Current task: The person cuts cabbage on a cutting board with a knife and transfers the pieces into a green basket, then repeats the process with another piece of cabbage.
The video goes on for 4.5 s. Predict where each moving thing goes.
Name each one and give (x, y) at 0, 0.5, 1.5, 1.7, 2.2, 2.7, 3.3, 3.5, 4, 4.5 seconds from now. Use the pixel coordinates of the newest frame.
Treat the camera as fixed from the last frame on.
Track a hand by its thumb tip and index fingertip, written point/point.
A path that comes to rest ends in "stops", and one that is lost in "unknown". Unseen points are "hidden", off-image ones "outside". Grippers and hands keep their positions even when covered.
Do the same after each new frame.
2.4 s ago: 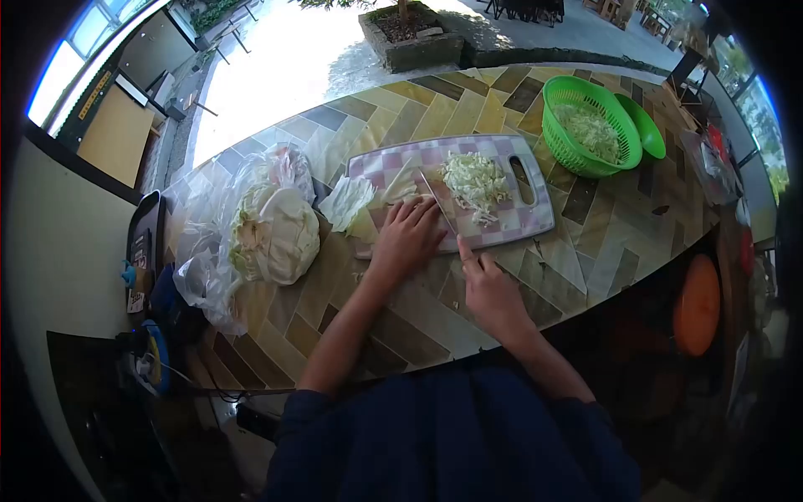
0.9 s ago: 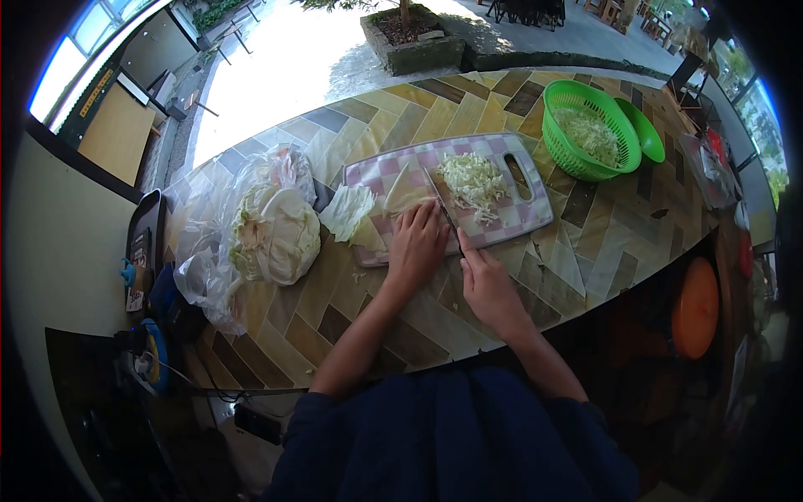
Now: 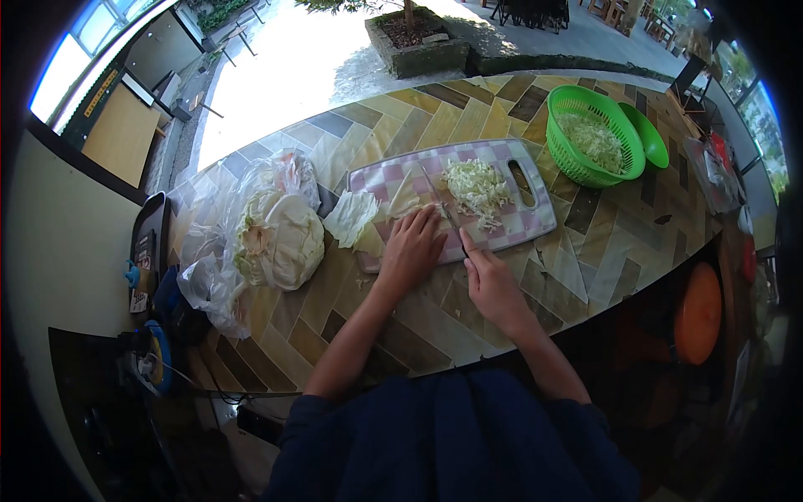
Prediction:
right hand: (467, 263)/(463, 228) (469, 275)/(457, 236) (462, 278)/(461, 240) (459, 272)/(456, 229) (464, 271)/(459, 234) (472, 279)/(462, 238) (468, 276)/(458, 234) (462, 263)/(454, 224) (460, 271)/(461, 235) (453, 262)/(453, 228)

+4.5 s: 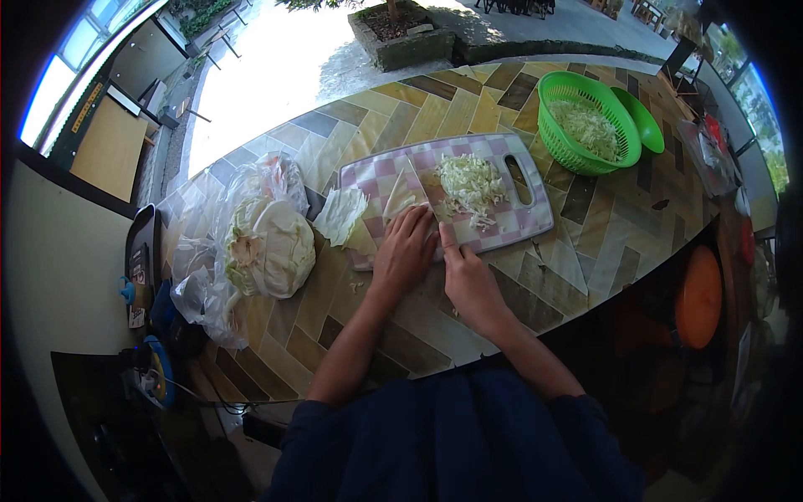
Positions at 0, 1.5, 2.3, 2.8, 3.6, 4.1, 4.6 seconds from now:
kitchen knife with black handle: (434, 210) (428, 206) (430, 218) (449, 210) (448, 226) (444, 222) (447, 211)
left hand: (435, 234)/(428, 213) (433, 236)/(425, 210) (431, 235)/(425, 213) (420, 218)/(422, 209) (434, 236)/(436, 220) stops
right hand: (447, 261)/(446, 226) (453, 261)/(441, 220) (448, 277)/(443, 237) (463, 252)/(460, 218) (465, 274)/(462, 241) (460, 272)/(456, 236) (463, 258)/(460, 223)

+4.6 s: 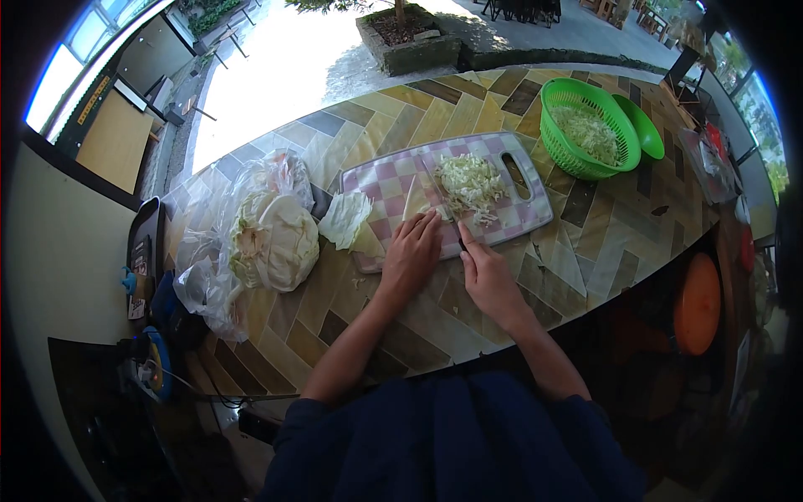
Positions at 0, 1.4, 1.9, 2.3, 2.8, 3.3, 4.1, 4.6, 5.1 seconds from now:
left hand: (438, 237)/(437, 216) (430, 227)/(432, 218) (426, 231)/(432, 216) (428, 229)/(434, 215) (429, 230)/(434, 214) (432, 226)/(432, 217) stops
right hand: (464, 255)/(462, 221) (462, 258)/(462, 227) (455, 271)/(453, 235) (458, 270)/(456, 233) (454, 264)/(454, 228) (459, 259)/(457, 223) (453, 275)/(449, 235) (463, 247)/(462, 214) (454, 269)/(453, 233)

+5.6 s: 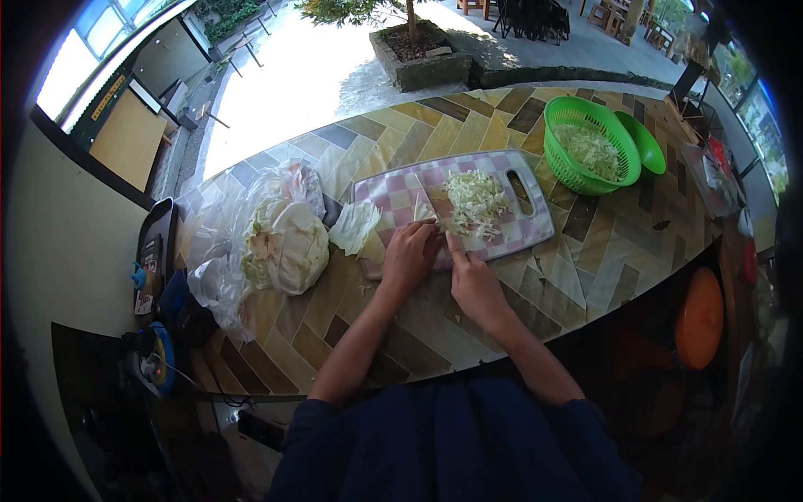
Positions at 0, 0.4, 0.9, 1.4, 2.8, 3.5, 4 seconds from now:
kitchen knife with black handle: (439, 221) (452, 222) (456, 231) (449, 217) (449, 229) (445, 216) (442, 225)
right hand: (454, 265)/(451, 232) (465, 264)/(465, 232) (467, 277)/(465, 243) (461, 259)/(460, 226) (462, 278)/(462, 242) (456, 257)/(454, 226) (462, 275)/(459, 242)

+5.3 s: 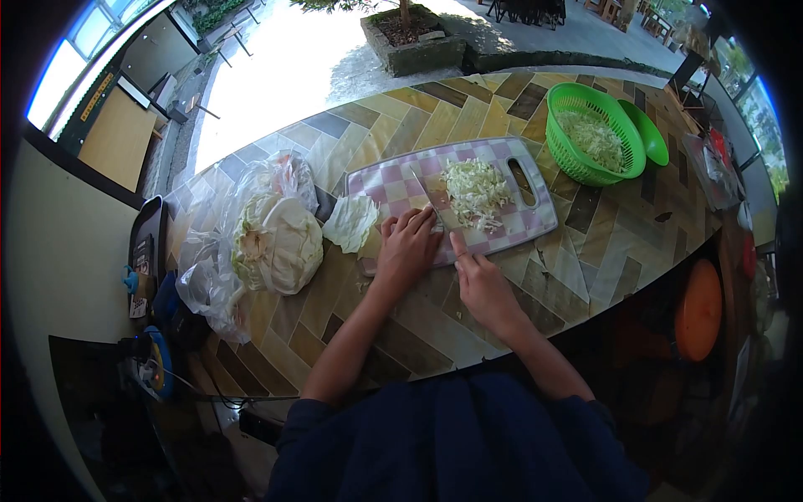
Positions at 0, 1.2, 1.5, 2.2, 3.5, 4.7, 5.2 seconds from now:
right hand: (456, 267)/(454, 234) (452, 255)/(445, 222) (463, 259)/(461, 226) (449, 257)/(448, 225) (466, 252)/(462, 219) (465, 266)/(462, 232) (454, 279)/(453, 245)

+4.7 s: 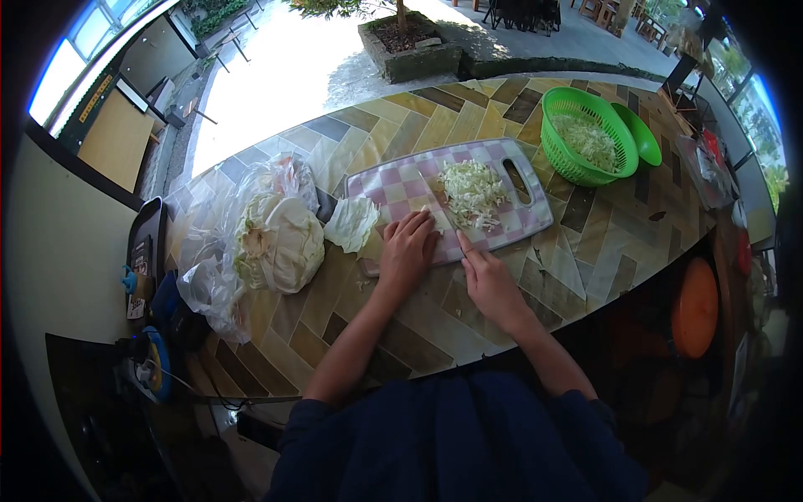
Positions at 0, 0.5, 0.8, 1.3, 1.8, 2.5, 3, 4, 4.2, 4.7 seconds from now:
kitchen knife with black handle: (448, 220) (442, 229) (435, 223) (450, 219) (442, 228) (438, 215) (440, 226) (451, 219) (444, 228) (434, 212)
right hand: (464, 264)/(460, 230) (453, 276)/(452, 243) (451, 278)/(448, 243) (461, 260)/(461, 226) (455, 276)/(453, 242) (455, 265)/(449, 229) (454, 273)/(452, 239) (463, 258)/(459, 226) (458, 273)/(456, 239) (451, 265)/(446, 229)

